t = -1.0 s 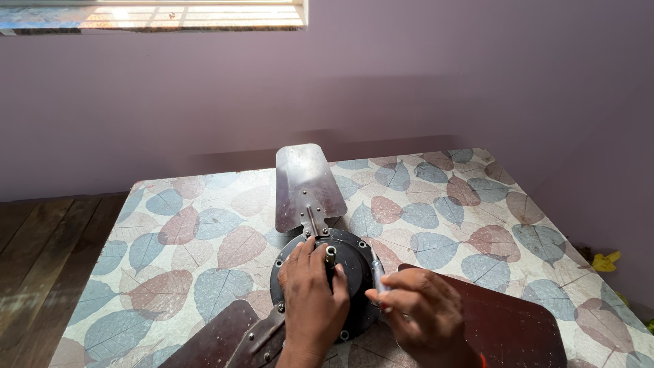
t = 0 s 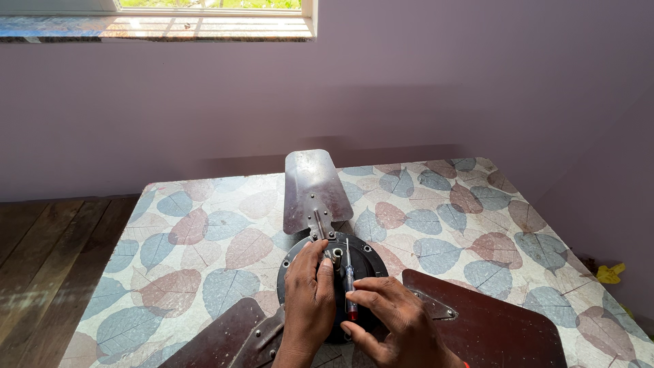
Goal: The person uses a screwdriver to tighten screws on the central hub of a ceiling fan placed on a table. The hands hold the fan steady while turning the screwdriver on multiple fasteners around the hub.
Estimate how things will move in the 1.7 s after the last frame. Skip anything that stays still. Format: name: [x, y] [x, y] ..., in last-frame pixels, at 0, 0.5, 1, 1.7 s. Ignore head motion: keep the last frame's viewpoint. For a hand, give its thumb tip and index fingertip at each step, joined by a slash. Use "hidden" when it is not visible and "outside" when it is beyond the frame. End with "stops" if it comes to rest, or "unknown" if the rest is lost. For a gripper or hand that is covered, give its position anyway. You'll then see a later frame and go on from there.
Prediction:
left hand: [323, 260]/[323, 245] [301, 276]/[324, 303] [320, 281]/[332, 325] [320, 283]/[325, 327]
right hand: [345, 331]/[351, 297] [407, 288]/[400, 321] [408, 280]/[396, 317] [432, 271]/[413, 310]

